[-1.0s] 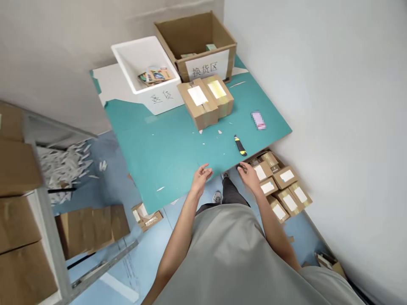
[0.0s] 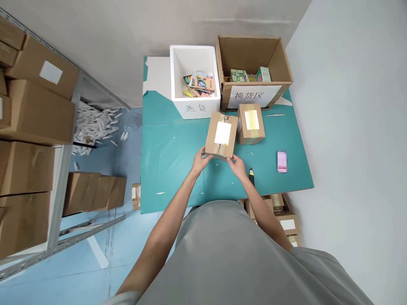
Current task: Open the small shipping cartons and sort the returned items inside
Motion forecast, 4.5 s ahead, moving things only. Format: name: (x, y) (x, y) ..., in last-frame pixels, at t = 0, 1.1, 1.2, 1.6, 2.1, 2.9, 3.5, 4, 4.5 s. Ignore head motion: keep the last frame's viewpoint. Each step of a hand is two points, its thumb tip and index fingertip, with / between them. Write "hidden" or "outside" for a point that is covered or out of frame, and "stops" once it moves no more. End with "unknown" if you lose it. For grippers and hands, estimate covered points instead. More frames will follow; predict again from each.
cardboard carton with clear tape: (221, 136) (202, 175) (203, 175) (202, 172) (206, 172) (203, 179) (205, 180) (204, 174) (207, 173)
left hand: (212, 156)/(208, 146) (184, 197)/(184, 184) (185, 197)/(186, 186) (183, 188)/(183, 181) (184, 186)/(184, 182) (178, 182)/(180, 184) (190, 197)/(189, 190) (185, 183)/(187, 183) (184, 192)/(183, 187)
right hand: (226, 159)/(226, 156) (220, 193)/(224, 184) unknown

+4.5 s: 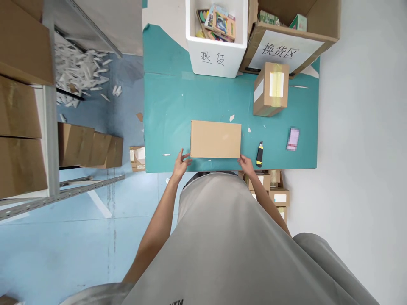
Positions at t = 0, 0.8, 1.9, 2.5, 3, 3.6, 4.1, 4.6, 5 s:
cardboard carton with clear tape: (216, 140) (213, 144) (231, 143) (222, 147) (239, 145) (221, 143) (231, 142) (239, 142) (229, 143)
left hand: (191, 156)/(189, 151) (190, 145)/(189, 146) unknown

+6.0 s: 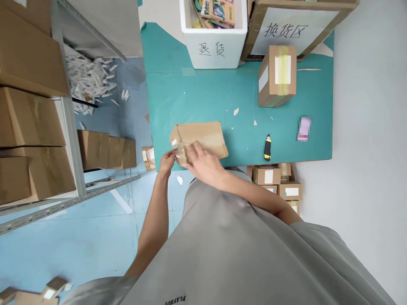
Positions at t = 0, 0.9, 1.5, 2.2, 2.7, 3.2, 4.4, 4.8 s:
cardboard carton with clear tape: (199, 142) (222, 131) (221, 129) (221, 133) (221, 133) (221, 134) (216, 133) (216, 133)
cardboard carton with yellow tape: (277, 75) (277, 75) (277, 75) (273, 77) (255, 69) stops
black and yellow utility knife: (268, 147) (268, 147) (268, 147) (268, 147) (269, 146) (270, 145) (191, 135) (192, 133)
left hand: (178, 152)/(179, 150) (203, 153)/(200, 150) (195, 134)/(190, 131) unknown
right hand: (184, 162)/(186, 146) (243, 148)/(244, 146) (243, 130)/(243, 133) (275, 90)/(283, 87) (255, 88)/(261, 84) (264, 146)/(271, 144) (207, 136)/(210, 133) (204, 136)/(205, 133)

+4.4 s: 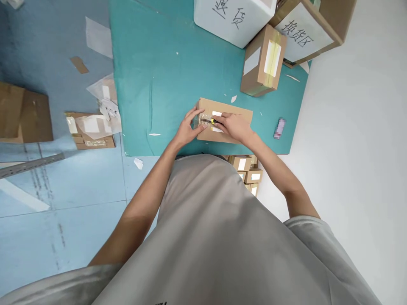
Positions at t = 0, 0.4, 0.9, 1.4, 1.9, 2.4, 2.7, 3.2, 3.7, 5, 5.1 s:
cardboard carton with clear tape: (224, 121) (223, 121) (225, 122) (220, 123) (214, 121) (237, 133) stops
black and yellow utility knife: (216, 122) (219, 120) (266, 130) (270, 132) (256, 134) (272, 130) (274, 136) (239, 151) (236, 155) (269, 141) (269, 140)
left hand: (208, 127)/(204, 110) (206, 126)/(202, 110) (205, 125)/(200, 109) (200, 120)/(191, 107) (182, 115)/(170, 104) unknown
right hand: (215, 123)/(213, 119) (212, 122)/(209, 119) (257, 129)/(252, 130) (256, 132)/(254, 131) (239, 127)/(239, 131) (255, 129)/(255, 130) (261, 134)/(258, 130) (232, 150)/(230, 141) (234, 153)/(233, 150) (259, 139)/(258, 136) (257, 139)/(255, 139)

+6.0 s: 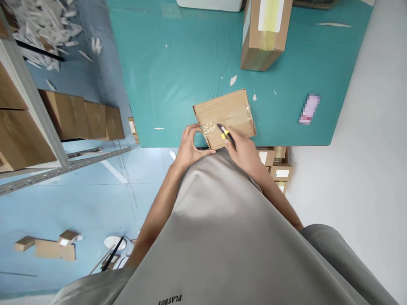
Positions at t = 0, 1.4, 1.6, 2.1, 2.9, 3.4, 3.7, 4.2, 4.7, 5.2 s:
cardboard carton with clear tape: (225, 119) (221, 117) (221, 117) (222, 116) (213, 117) (213, 115) (213, 116) (213, 115) (215, 116) (200, 118)
black and yellow utility knife: (227, 135) (210, 141) (210, 140) (205, 136) (248, 127) (245, 122) (245, 129) (244, 123) (246, 136) (256, 127)
left hand: (218, 152)/(203, 132) (217, 151)/(203, 133) (217, 150)/(203, 133) (216, 147)/(203, 133) (238, 125)/(243, 107) (239, 127)/(243, 106) (240, 126)/(243, 104) (238, 126)/(242, 103) (237, 126)/(241, 104) (210, 127)/(209, 107)
right hand: (229, 138)/(227, 126) (210, 143)/(207, 134) (210, 142)/(208, 136) (213, 142)/(210, 141) (246, 129)/(244, 122) (244, 130)/(247, 122) (245, 137)/(245, 134) (243, 127)/(246, 118) (246, 142)/(248, 138) (253, 120)/(251, 122)

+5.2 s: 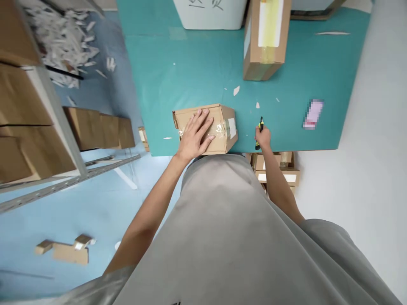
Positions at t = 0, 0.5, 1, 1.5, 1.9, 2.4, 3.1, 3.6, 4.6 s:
cardboard carton with clear tape: (206, 130) (202, 127) (231, 130) (230, 131) (230, 130) (229, 132) (217, 131) (231, 126) (226, 131)
black and yellow utility knife: (259, 133) (243, 131) (263, 127) (220, 135) (219, 133) (273, 129) (257, 139) (270, 136) (212, 143)
left hand: (215, 137)/(214, 118) (191, 139)/(191, 119) (211, 139)/(205, 124) (212, 140)/(209, 126) (212, 140)/(209, 126) (211, 139)/(207, 126) (191, 137)/(188, 127) (204, 134)/(202, 126) (209, 123)/(208, 114)
right hand: (256, 126)/(254, 128) (237, 124)/(238, 131) (258, 124)/(259, 126) (217, 138)/(220, 134) (215, 135)/(217, 133) (259, 130)/(260, 134) (246, 130)/(251, 138) (256, 131)/(260, 133) (208, 148)/(215, 137)

